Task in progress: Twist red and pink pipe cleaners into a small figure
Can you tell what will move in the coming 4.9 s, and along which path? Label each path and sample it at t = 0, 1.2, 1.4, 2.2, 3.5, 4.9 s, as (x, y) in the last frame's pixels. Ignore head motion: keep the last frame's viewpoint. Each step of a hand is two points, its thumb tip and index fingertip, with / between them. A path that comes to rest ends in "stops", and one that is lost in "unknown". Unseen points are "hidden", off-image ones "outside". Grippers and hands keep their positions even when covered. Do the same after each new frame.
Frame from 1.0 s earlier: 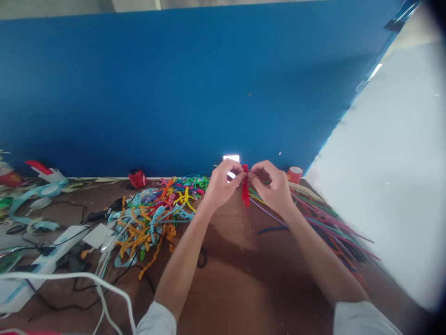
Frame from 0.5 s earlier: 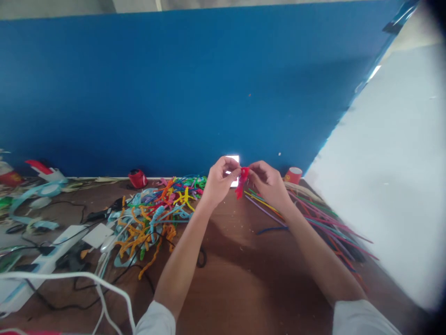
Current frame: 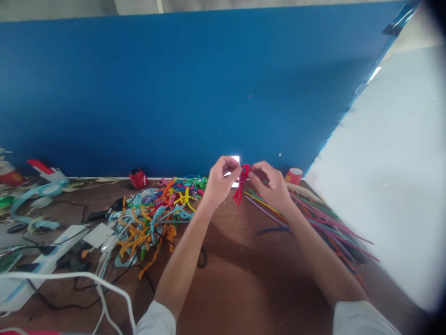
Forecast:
red pipe cleaner figure: (242, 180) (245, 185) (249, 187) (247, 184) (246, 186) (249, 175)
left hand: (241, 169)/(237, 167) (246, 179)/(241, 173) (248, 179)/(241, 173) (248, 174)/(240, 165) (247, 182)/(235, 174) (243, 181)/(247, 183)

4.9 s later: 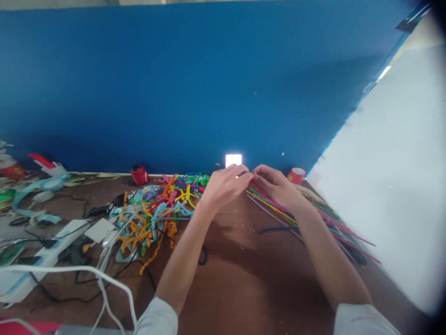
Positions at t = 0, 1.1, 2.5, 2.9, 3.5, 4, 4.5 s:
red pipe cleaner figure: (252, 174) (256, 179) (250, 174) (249, 177) (248, 176) (245, 172) (239, 176)
left hand: (247, 180)/(250, 181) (244, 180)/(249, 181) (241, 175)/(246, 176) (245, 178)/(245, 179) (244, 178)/(243, 178) (243, 175)/(240, 174) (234, 171)/(232, 173)
right hand: (252, 176)/(253, 181) (256, 184)/(253, 185) (252, 178)/(247, 176) (252, 179)/(248, 179) (253, 180)/(250, 180) (253, 178)/(244, 177) (248, 185)/(233, 173)

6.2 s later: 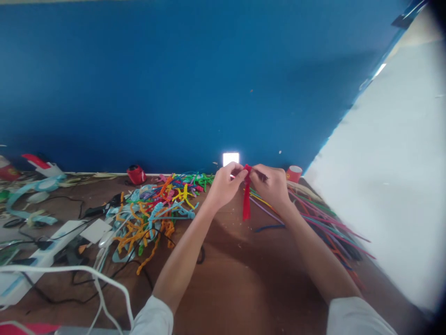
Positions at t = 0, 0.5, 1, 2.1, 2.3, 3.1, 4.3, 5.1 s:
red pipe cleaner figure: (247, 184) (248, 183) (237, 179) (247, 187) (250, 185) (243, 188) (251, 187) (246, 172)
left hand: (247, 171)/(247, 175) (248, 170)/(247, 175) (241, 167)/(242, 170) (242, 179)/(243, 180) (243, 178)/(246, 179) (241, 178)/(242, 181) (242, 177)/(247, 173) (249, 170)/(249, 170)
right hand: (254, 172)/(255, 182) (255, 170)/(255, 181) (246, 172)/(246, 176) (252, 177)/(255, 184) (255, 176)/(255, 181) (252, 178)/(252, 183) (251, 177)/(252, 182) (253, 165)/(251, 167)

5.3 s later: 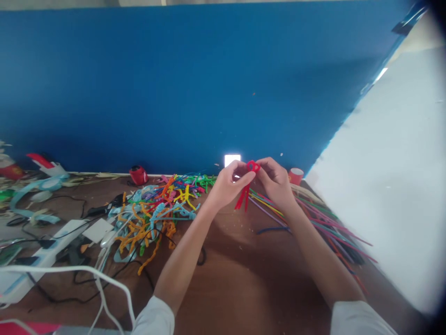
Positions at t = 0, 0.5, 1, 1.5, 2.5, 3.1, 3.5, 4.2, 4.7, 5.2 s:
red pipe cleaner figure: (249, 177) (243, 173) (245, 174) (251, 176) (252, 176) (241, 180) (240, 185) (246, 177) (248, 176) (238, 168)
left hand: (254, 173)/(250, 171) (246, 176)/(248, 173) (246, 178)/(250, 175) (250, 181)/(246, 181) (248, 181)/(243, 185) (239, 181)/(238, 188) (232, 185)/(229, 193) (229, 178)/(231, 186) (253, 181)/(251, 174) (237, 167)/(238, 173)
right hand: (254, 168)/(253, 170) (253, 170)/(251, 173) (248, 175)/(249, 181) (256, 173)/(258, 182) (259, 171)/(262, 181) (246, 183)/(244, 181) (244, 186)/(245, 188) (251, 180)/(246, 178) (255, 181)/(254, 185) (265, 173)/(258, 171)

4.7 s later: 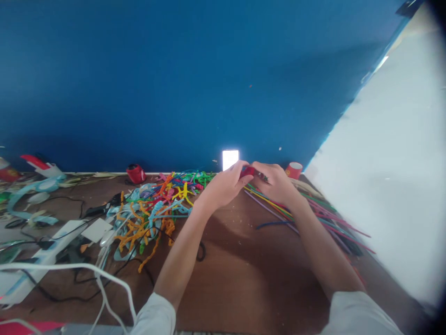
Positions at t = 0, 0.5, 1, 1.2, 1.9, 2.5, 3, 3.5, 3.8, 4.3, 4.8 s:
red pipe cleaner figure: (246, 171) (235, 163) (228, 158) (212, 152) (223, 155) (227, 165) (234, 161) (236, 161) (238, 161) (233, 175) (238, 177)
short pink pipe cleaner: hidden hidden hidden (259, 169) (241, 166) (243, 160) (243, 164) (242, 165) (244, 166) hidden hidden
left hand: (251, 176)/(249, 169) (234, 163)/(235, 169) (225, 156)/(227, 158) (210, 149)/(213, 155) (228, 159)/(229, 154) (233, 161)/(237, 163) (235, 166)/(239, 164) (236, 167)/(240, 163) (240, 165)/(241, 166) (237, 169)/(228, 180) (241, 179)/(236, 182)
right hand: (253, 176)/(253, 180) (263, 167)/(257, 166) (263, 193)/(265, 196) (262, 172)/(261, 175) (249, 172)/(243, 161) (249, 168)/(246, 170) (247, 168)/(244, 172) (244, 167)/(243, 173) (243, 167)/(243, 174) (241, 177)/(238, 185) (247, 176)/(248, 183)

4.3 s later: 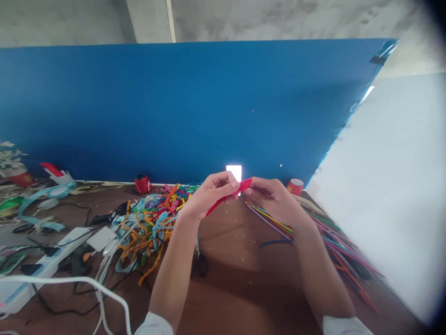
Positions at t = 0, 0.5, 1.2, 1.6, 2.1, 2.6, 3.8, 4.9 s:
red pipe cleaner figure: (238, 189) (243, 191) (219, 175) (218, 173) (244, 178) (250, 180) (242, 174) (246, 200)
short pink pipe cleaner: hidden hidden (236, 191) (230, 207) hidden hidden (250, 177) (249, 191)
left hand: (242, 184)/(234, 193) (246, 193)/(241, 196) (221, 167)/(216, 177) (219, 168)/(218, 177) (245, 181)/(247, 190) (252, 184)/(253, 192) (239, 174)/(241, 188) (249, 194)/(240, 210)
right hand: (245, 191)/(243, 198) (251, 190)/(252, 197) (245, 197)/(244, 203) (239, 210)/(233, 215) (235, 204)/(238, 210) (246, 202)/(243, 208) (251, 182)/(252, 191) (247, 193)/(246, 195)

